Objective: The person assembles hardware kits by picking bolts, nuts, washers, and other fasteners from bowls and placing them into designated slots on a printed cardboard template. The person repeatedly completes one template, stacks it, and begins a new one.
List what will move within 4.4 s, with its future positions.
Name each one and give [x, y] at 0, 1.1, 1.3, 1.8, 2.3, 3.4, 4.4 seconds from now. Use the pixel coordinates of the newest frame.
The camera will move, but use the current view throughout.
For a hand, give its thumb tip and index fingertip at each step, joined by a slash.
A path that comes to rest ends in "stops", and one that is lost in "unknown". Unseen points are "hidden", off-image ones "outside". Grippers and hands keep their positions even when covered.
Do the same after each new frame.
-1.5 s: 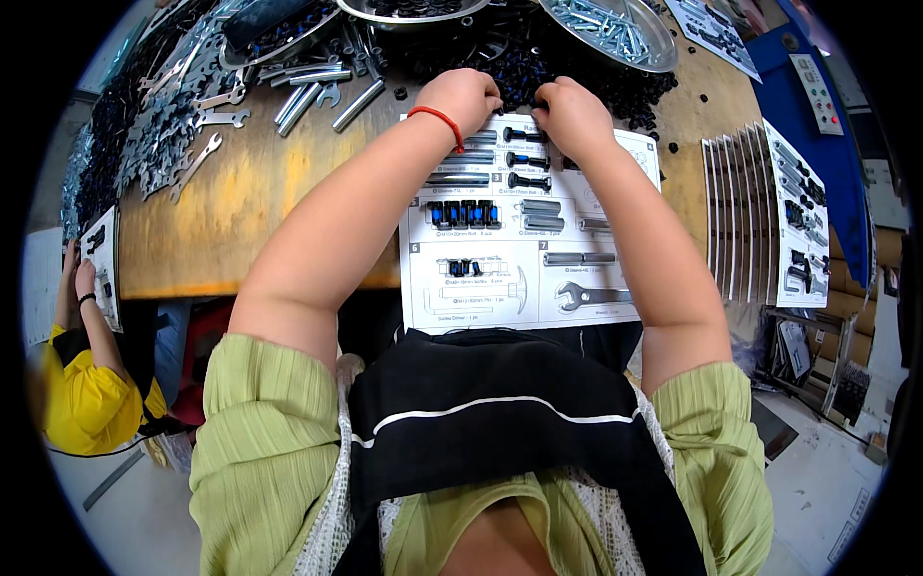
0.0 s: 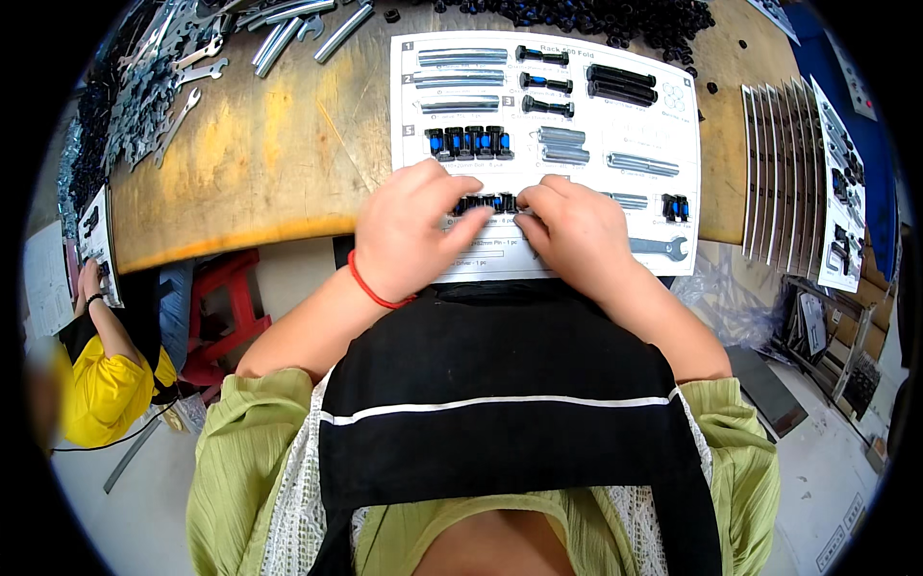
black T-handle pin: hidden hidden hidden [602, 2] [469, 248] [494, 232] [494, 232]
silver hex key: hidden hidden hidden hidden hidden outside [557, 108]
left hand: [476, 212]/[470, 190] [388, 101]/[386, 100] [389, 101]/[387, 101] [380, 105]/[380, 99] [447, 260]/[442, 244] [393, 198]/[380, 183] [367, 139]/[361, 146]
right hand: [524, 222]/[529, 209] outside outside [611, 12]/[623, 1] [495, 249]/[489, 235] [672, 9]/outside [566, 111]/[562, 98]

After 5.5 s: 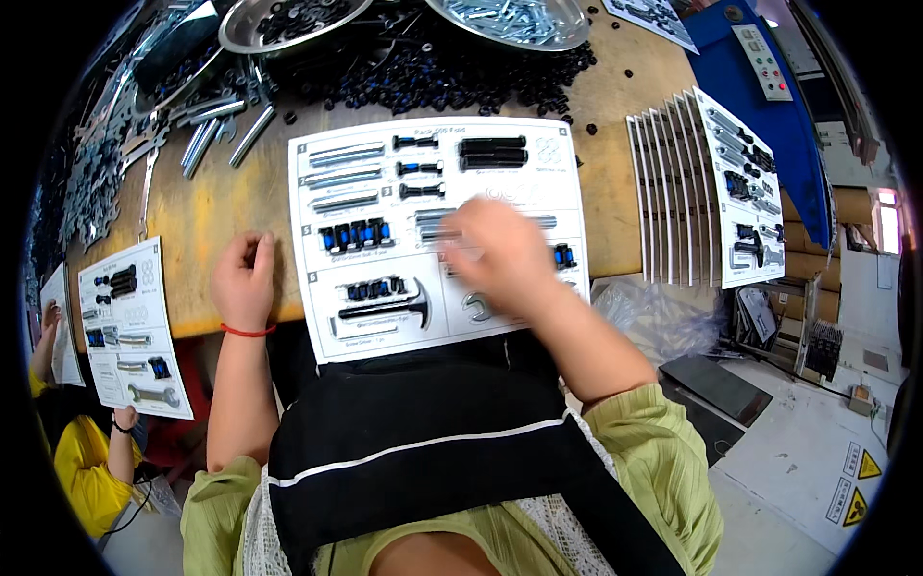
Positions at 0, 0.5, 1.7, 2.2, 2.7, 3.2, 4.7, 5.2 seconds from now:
small bunch of black nuts: hidden hidden hidden [552, 102] [569, 151] [565, 149] hidden hidden
left hand: [267, 236]/[263, 241] [264, 235]/[259, 242] [267, 233]/[261, 242] [265, 234]/[261, 241] [265, 235]/[260, 242] [266, 231]/[261, 239] [286, 238]/[282, 247] [284, 235]/[281, 246]
right hand: [449, 246]/[456, 226] [582, 137]/[589, 134] [552, 111]/[553, 108] [546, 117]/[548, 95] [568, 168]/[563, 140] [554, 164]/[549, 139] [302, 34]/[306, 26] [292, 21]/[300, 12]

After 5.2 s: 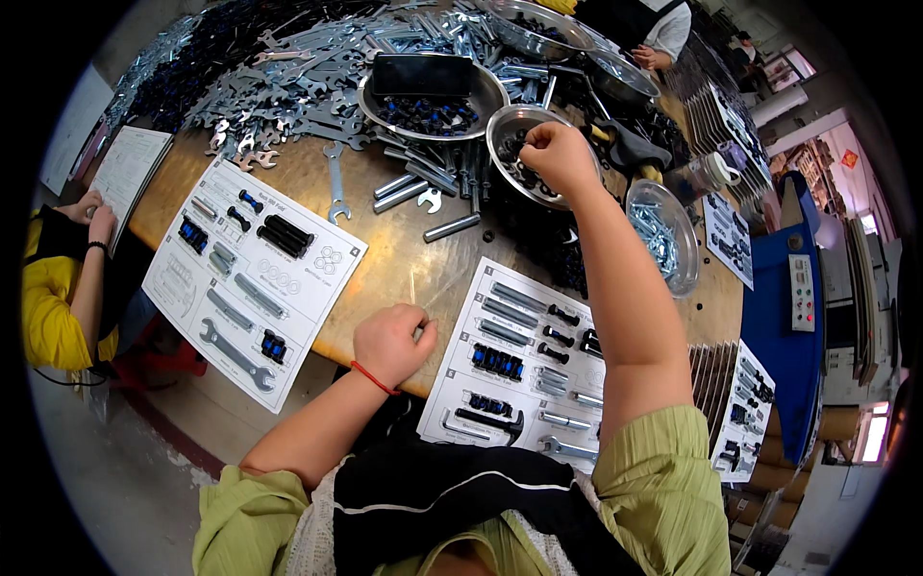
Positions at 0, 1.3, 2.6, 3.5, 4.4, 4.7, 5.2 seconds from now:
printed cardboard hardware template: [537, 372] [537, 372] [537, 372] [539, 375] [684, 425] [732, 433] [741, 426]
bunch of black washers: [525, 141] [600, 378] stops
left hand: [432, 322]/[422, 327] [572, 416]/[588, 373] [529, 371]/[541, 321] [437, 308]/[449, 312] [631, 333]/[639, 340] [717, 383]/[718, 382] [730, 395]/[731, 396]
right hand: [524, 155]/[530, 149] [600, 385]/[605, 374] [628, 394]/[635, 383] [631, 412]/[639, 395] [752, 453]/[752, 437] [779, 456]/[775, 449] [791, 440]/[780, 438]

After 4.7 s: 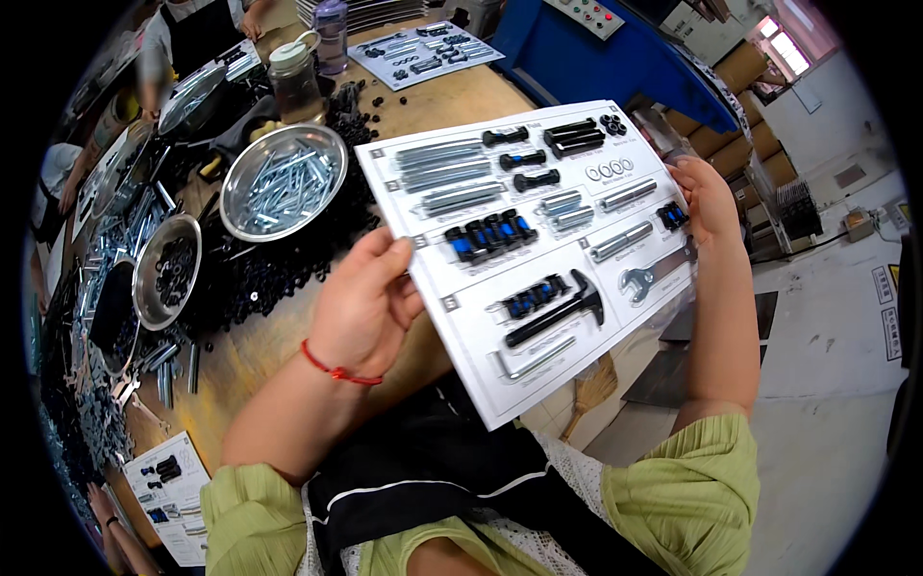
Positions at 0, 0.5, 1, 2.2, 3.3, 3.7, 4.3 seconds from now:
printed cardboard hardware template: [555, 223] [599, 181] [564, 184] [446, 255] stops
printed cardboard hardware template: [170, 497] [170, 497] [170, 497] [209, 475] [215, 475] [226, 458] [236, 450]
silver metal tube: [193, 369] [193, 369] [193, 369] [193, 369] [193, 369] [193, 369] [122, 410]
left hand: [400, 242]/[426, 226] [516, 187]/[527, 182] [493, 195]/[499, 198] [157, 527]/[160, 532] [171, 518]/[177, 519] [176, 511]/[180, 514] [120, 427]/[119, 425]
right hand: [681, 163]/[672, 159] [691, 128]/[679, 136] [647, 138]/[632, 146] [306, 362]/[305, 358] [223, 467]/[225, 452] [235, 449]/[240, 439] [264, 409]/[271, 408]

